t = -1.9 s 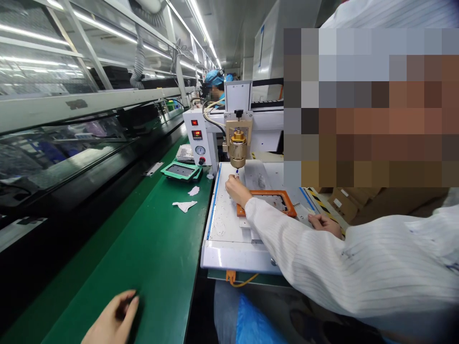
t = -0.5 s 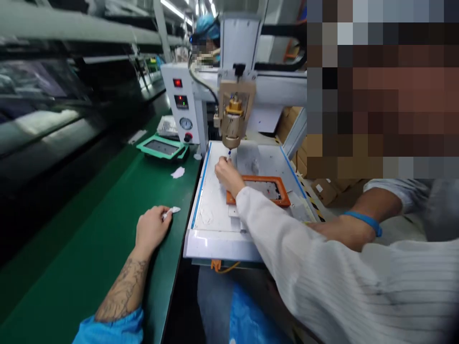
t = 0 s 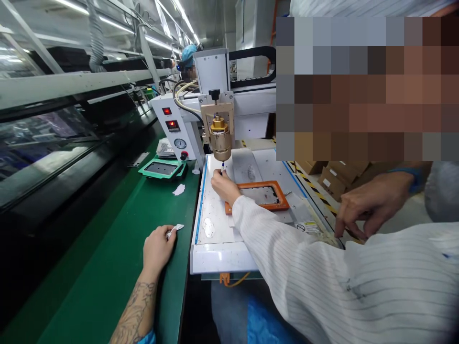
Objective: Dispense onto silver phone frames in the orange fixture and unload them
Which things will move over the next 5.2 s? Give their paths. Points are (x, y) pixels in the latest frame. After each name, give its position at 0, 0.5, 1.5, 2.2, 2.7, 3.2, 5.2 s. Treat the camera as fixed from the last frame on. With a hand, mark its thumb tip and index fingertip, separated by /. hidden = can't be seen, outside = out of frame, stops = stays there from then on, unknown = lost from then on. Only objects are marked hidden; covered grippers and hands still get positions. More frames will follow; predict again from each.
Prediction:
white wiping cloth: (176, 228) (176, 228) (176, 228) (176, 228) (176, 228) (176, 228) (221, 168)
left hand: (174, 228)/(175, 230) (174, 229)/(175, 231) (174, 228)/(175, 230) (174, 228)/(175, 231) (174, 228)/(174, 230) (174, 228)/(175, 230) (222, 158)/(222, 159)

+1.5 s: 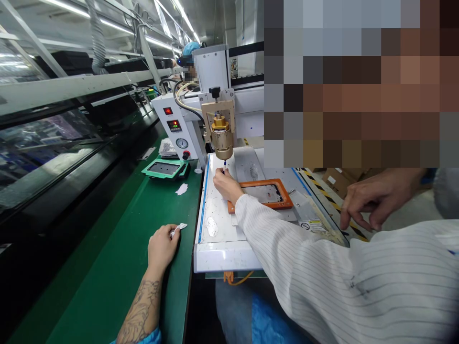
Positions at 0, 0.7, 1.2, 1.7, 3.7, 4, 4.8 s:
white wiping cloth: (179, 227) (180, 227) (179, 227) (180, 228) (223, 167) (217, 169) (114, 305)
orange fixture lid: (260, 193) (260, 193) (260, 193) (260, 193) (260, 193) (260, 193) (256, 167)
left hand: (177, 228)/(178, 229) (177, 227)/(178, 230) (177, 227)/(178, 229) (177, 228)/(178, 229) (223, 157)/(223, 158) (220, 160)/(219, 162) (100, 328)/(97, 309)

